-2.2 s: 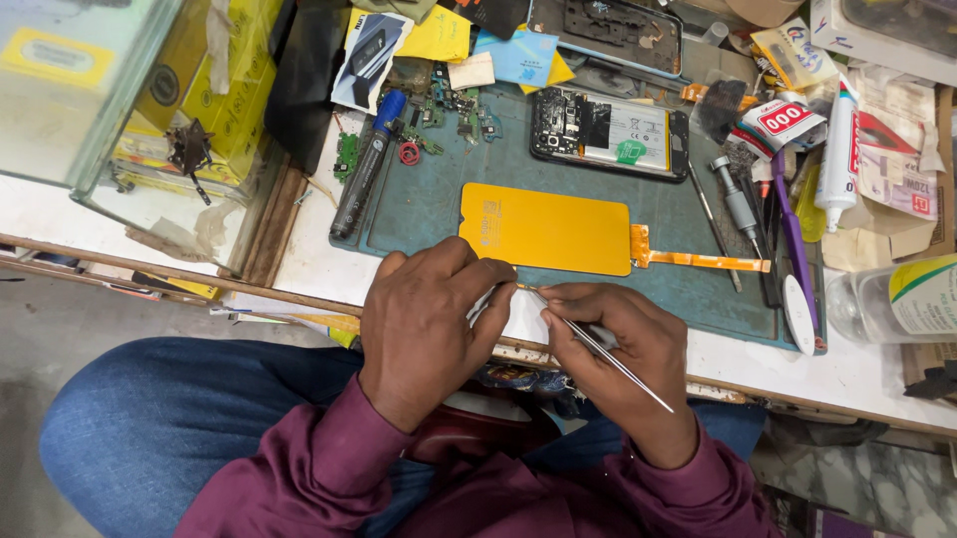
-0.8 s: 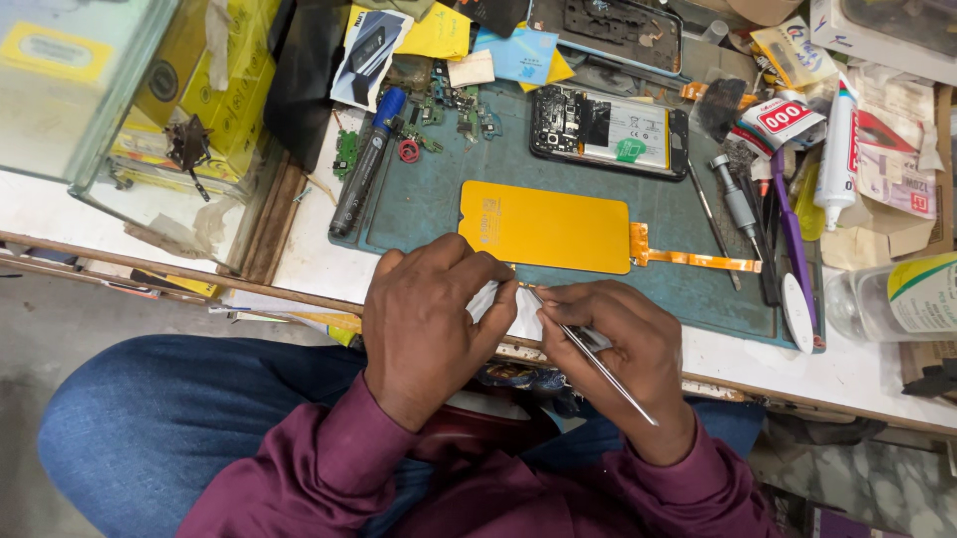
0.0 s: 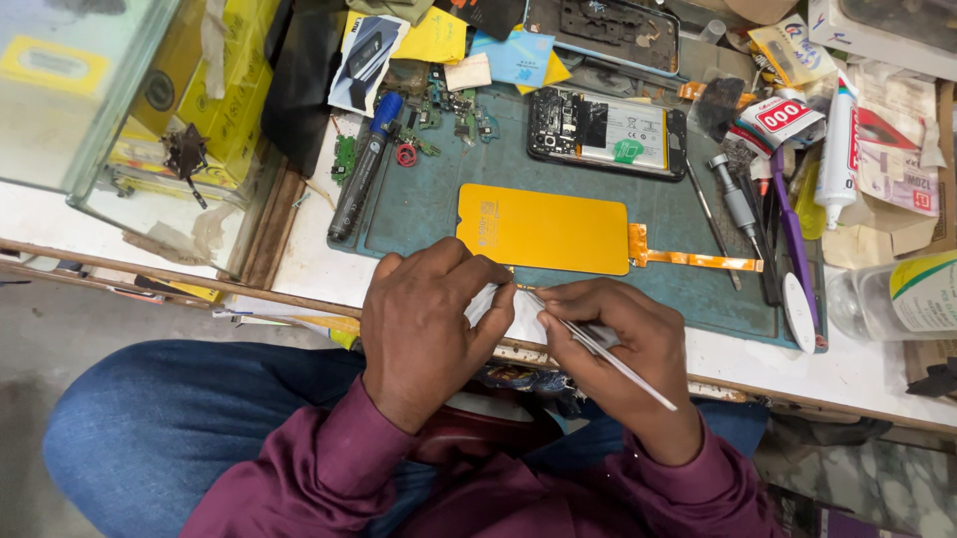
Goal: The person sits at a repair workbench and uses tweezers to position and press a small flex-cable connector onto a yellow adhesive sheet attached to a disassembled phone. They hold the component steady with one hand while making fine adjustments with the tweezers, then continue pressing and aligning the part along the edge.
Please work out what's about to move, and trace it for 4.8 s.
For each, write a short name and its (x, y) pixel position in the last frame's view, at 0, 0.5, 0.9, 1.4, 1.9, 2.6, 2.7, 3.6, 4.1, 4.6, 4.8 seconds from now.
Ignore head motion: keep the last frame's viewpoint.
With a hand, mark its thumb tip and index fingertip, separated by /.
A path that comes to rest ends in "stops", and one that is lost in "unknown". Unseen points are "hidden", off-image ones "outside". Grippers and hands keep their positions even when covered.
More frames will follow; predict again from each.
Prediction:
metal tweezers: (604, 353) (601, 355) (592, 361) (589, 363) (584, 363) (578, 368) (578, 368) (567, 367) (579, 362) (595, 358) (595, 357)

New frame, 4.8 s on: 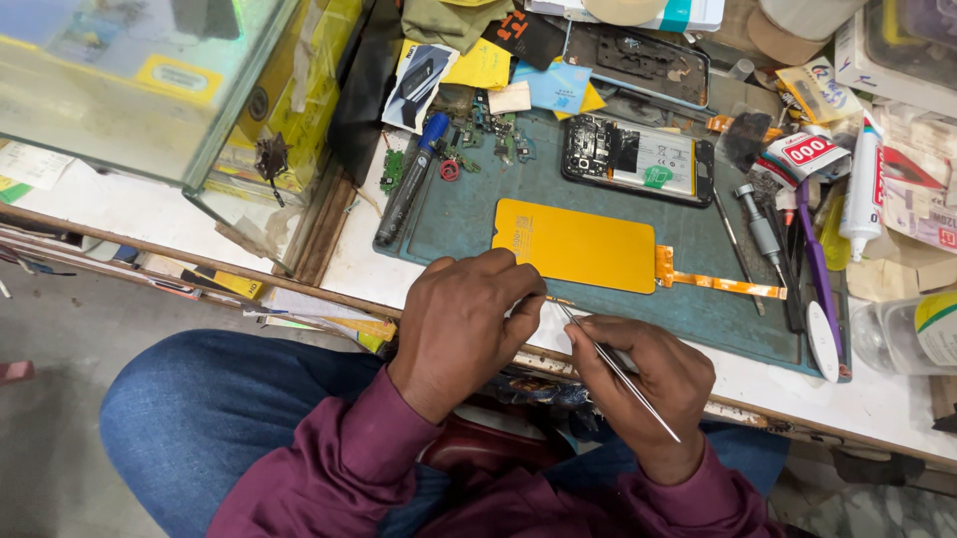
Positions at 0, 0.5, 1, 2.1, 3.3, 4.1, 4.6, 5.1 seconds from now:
metal tweezers: (618, 372) (614, 373) (616, 373) (615, 376) (607, 379) (697, 308) (635, 344) (649, 344)
small thin gold flex cable: (559, 300) (560, 301) (559, 301) (556, 300) (562, 301) (564, 295) (576, 287) (564, 298)
left hand: (536, 305)/(530, 298) (536, 306)/(530, 299) (537, 305)/(529, 301) (533, 305)/(524, 295) (542, 306)/(539, 295) (549, 305)/(548, 292) (560, 299)/(553, 283) (551, 303)/(545, 294)
right hand: (572, 334)/(594, 332) (571, 333)/(590, 334) (570, 333)/(590, 333) (566, 335)/(585, 335) (565, 339)/(587, 333) (683, 294)/(657, 279) (591, 318)/(597, 307) (610, 304)/(616, 287)

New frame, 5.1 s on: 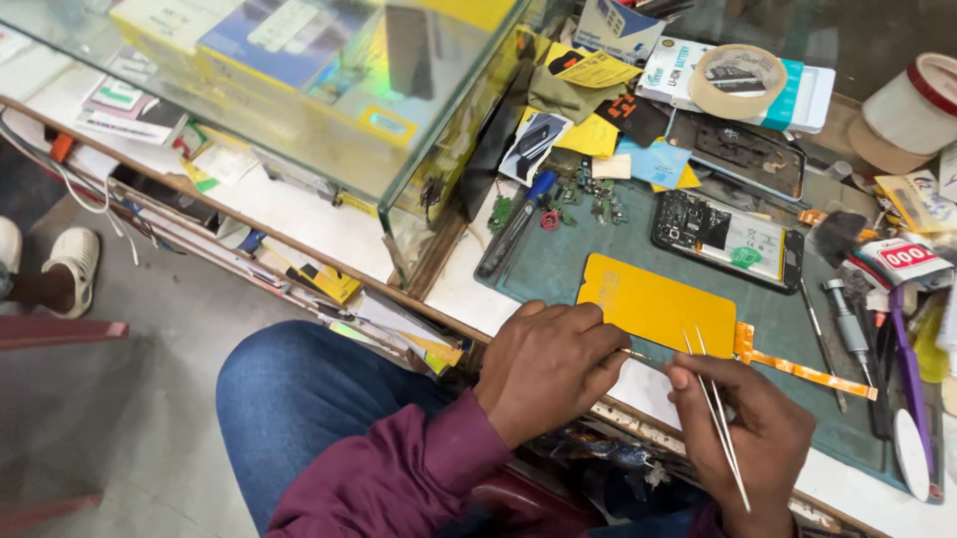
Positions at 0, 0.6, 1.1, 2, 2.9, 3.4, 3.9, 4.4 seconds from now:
metal tweezers: (718, 418) (737, 417) (755, 335) hidden (738, 412) (734, 430) (744, 420) (727, 397)
right hand: (681, 371)/(688, 356) (694, 381)/(693, 355) (750, 351)/(749, 308) (763, 372)/(769, 338) (686, 377)/(686, 354) (662, 380)/(662, 362) (682, 373)/(693, 362) (665, 374)/(678, 353)

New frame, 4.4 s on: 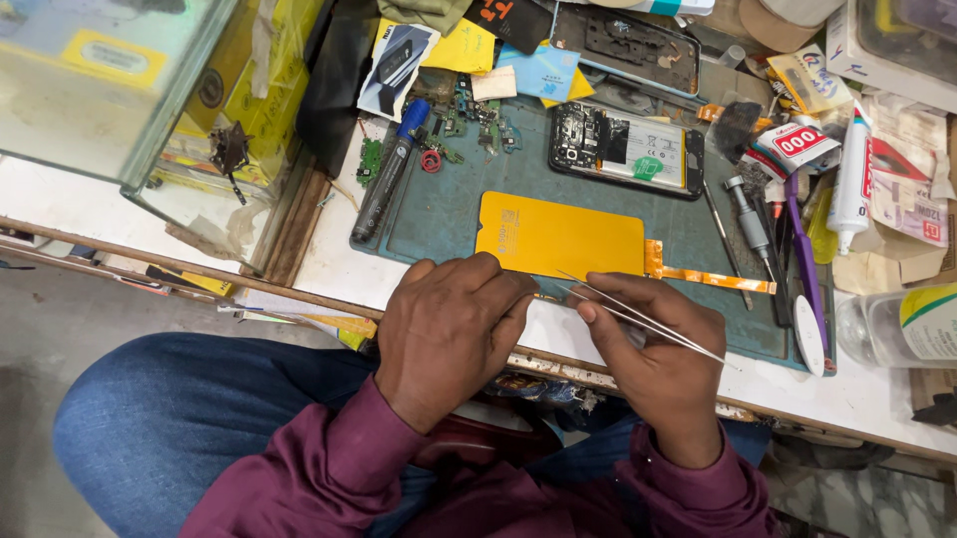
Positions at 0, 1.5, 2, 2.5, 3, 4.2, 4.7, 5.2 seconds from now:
right hand: (582, 306)/(593, 282) (570, 316)/(582, 300) (570, 317)/(579, 301) (570, 316)/(580, 300) (570, 318)/(579, 302) (573, 316)/(586, 302) stops

